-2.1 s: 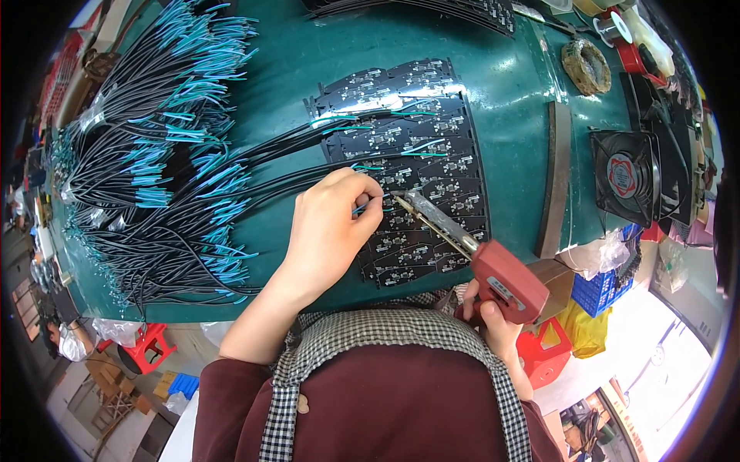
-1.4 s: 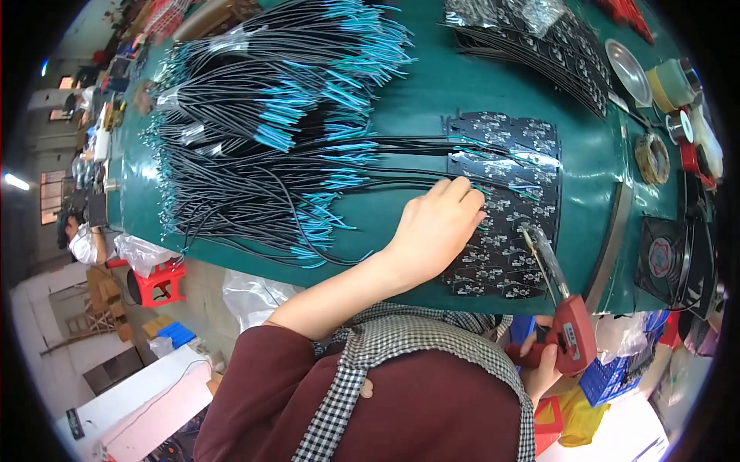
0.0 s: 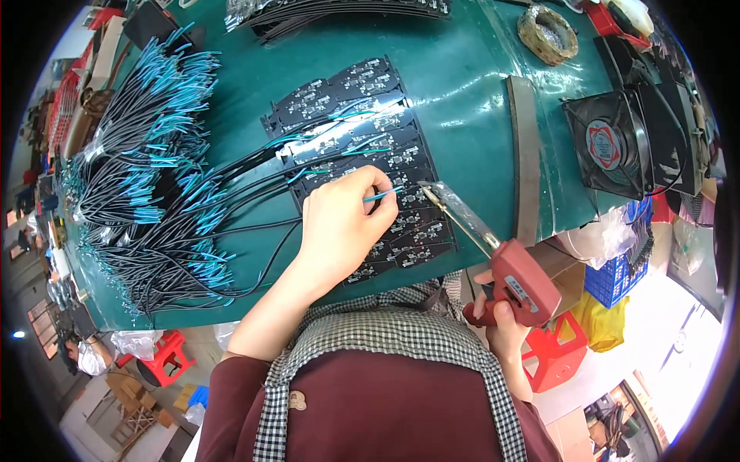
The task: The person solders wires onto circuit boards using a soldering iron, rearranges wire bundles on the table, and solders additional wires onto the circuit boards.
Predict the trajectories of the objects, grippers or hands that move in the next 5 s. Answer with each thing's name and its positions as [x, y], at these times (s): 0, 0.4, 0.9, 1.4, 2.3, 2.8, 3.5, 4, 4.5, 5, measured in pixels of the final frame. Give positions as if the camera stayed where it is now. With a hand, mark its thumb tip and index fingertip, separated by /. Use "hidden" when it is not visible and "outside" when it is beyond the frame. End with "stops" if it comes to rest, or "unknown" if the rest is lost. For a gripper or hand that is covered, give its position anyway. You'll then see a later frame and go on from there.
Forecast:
red soldering gun: [511, 268] [503, 267] [502, 268] [510, 257] [500, 253] [512, 253] [525, 274] [497, 308] [470, 299] [468, 299]
black cable with blue and green leads: hidden hidden hidden hidden hidden hidden [196, 267] [236, 268] [244, 263] [244, 263]
left hand: [388, 200]/[381, 196] [391, 196]/[383, 193] [391, 195]/[381, 192] [389, 186]/[380, 184] [387, 183]/[379, 181] [385, 181]/[377, 178] [218, 258]/[216, 249] [338, 273]/[348, 258] [343, 262]/[352, 246] [345, 264]/[355, 243]
right hand: [500, 305]/[501, 262] [493, 303]/[491, 262] [489, 303]/[488, 263] [498, 295]/[500, 247] [490, 291]/[486, 258] [502, 293]/[504, 247] [513, 300]/[517, 263] [478, 347]/[493, 292] [463, 338]/[460, 296] [457, 336]/[456, 306]

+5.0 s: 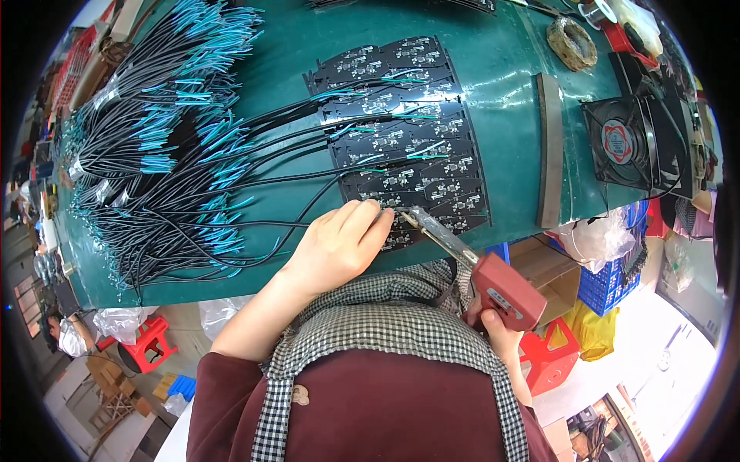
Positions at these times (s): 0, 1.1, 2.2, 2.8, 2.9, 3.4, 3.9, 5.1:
red soldering gun: [493, 278] [496, 269] [519, 272] [546, 277] [543, 279] [531, 269] [520, 274] [516, 284]
black cable with blue and green leads: hidden hidden [211, 216] [274, 200] [279, 197] stops
left hand: [373, 235]/[388, 211] [376, 209]/[384, 200] [251, 211]/[248, 200] [407, 214]/[423, 195] [416, 213]/[431, 195] [416, 204]/[438, 187] [414, 203]/[439, 185] [423, 212]/[438, 196]
right hand: [484, 315]/[478, 288] [487, 308]/[482, 267] [510, 305]/[507, 263] [535, 310]/[536, 264] [534, 311]/[535, 267] [522, 303]/[519, 263] [503, 305]/[505, 270] [503, 316]/[502, 280]

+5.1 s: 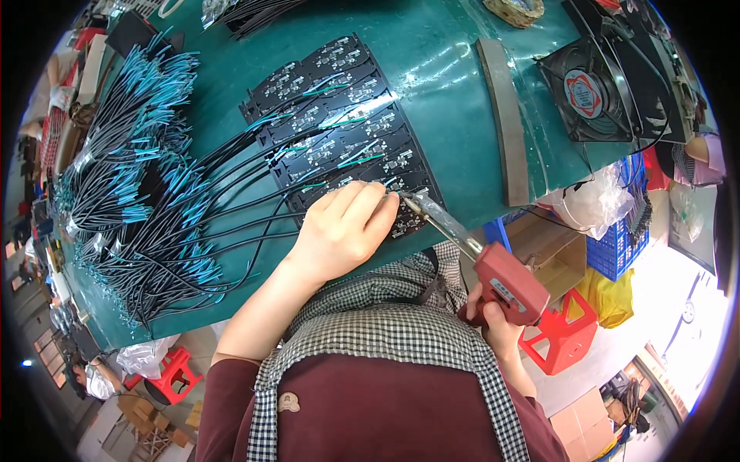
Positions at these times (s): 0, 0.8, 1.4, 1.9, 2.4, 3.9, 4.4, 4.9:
red soldering gun: [496, 270] [498, 269] [546, 303] [531, 270] [521, 277] [478, 292] [472, 291] [482, 293]
black cable with blue and green leads: hidden hidden hidden hidden [200, 292] [234, 250] stops
left hand: [378, 214]/[388, 195] [377, 215]/[385, 198] [386, 222]/[393, 202] [213, 287]/[205, 279] [226, 284]/[221, 277] [339, 260]/[349, 243] stops
right hand: [483, 307]/[482, 268] [487, 305]/[487, 270] [515, 342]/[522, 291] [508, 304]/[511, 273] [505, 315]/[504, 277] [470, 332]/[465, 287] [458, 331]/[461, 290] [472, 333]/[471, 283]

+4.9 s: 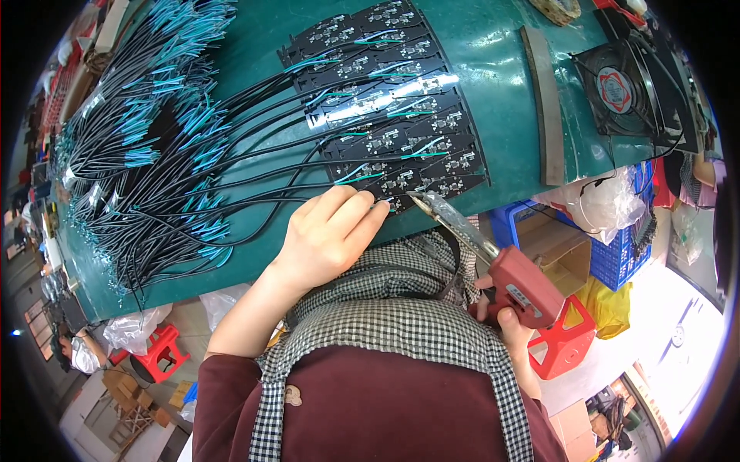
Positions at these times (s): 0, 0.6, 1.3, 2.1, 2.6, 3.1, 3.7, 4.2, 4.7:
red soldering gun: [512, 274] [504, 277] [500, 279] [534, 260] [537, 258] [558, 268] [539, 269] [527, 267] [532, 273]
black cable with blue and green leads: hidden hidden hidden hidden [162, 183] [276, 215] [297, 210] stops
left hand: [366, 223]/[379, 204] [367, 238]/[385, 217] [369, 232]/[386, 214] [237, 203]/[232, 193] [186, 168]/[189, 149] [397, 211]/[416, 199] [414, 210]/[438, 186] stops
right hand: [503, 314]/[498, 264] [497, 317]/[491, 273] [487, 319]/[487, 274] [527, 295]/[520, 253] [532, 293]/[524, 250] [558, 297]/[556, 254] [535, 301]/[527, 255] [515, 303]/[512, 264] [518, 312]/[516, 260]

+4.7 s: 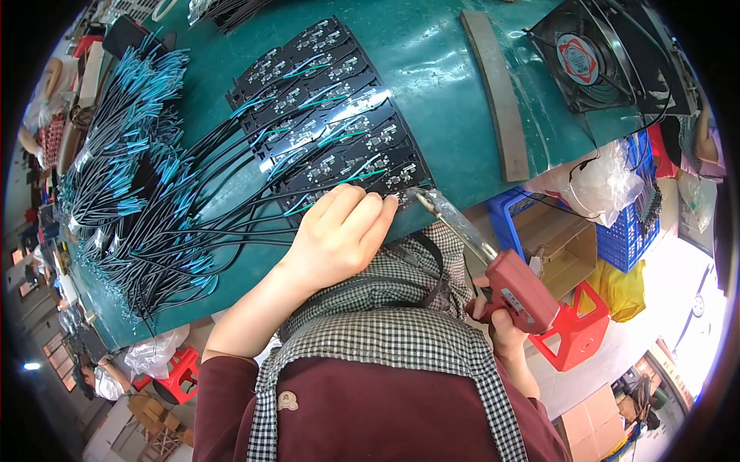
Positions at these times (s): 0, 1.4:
red soldering gun: [509, 277] [495, 287]
right hand: [493, 321]/[493, 264] [469, 320]/[482, 274]

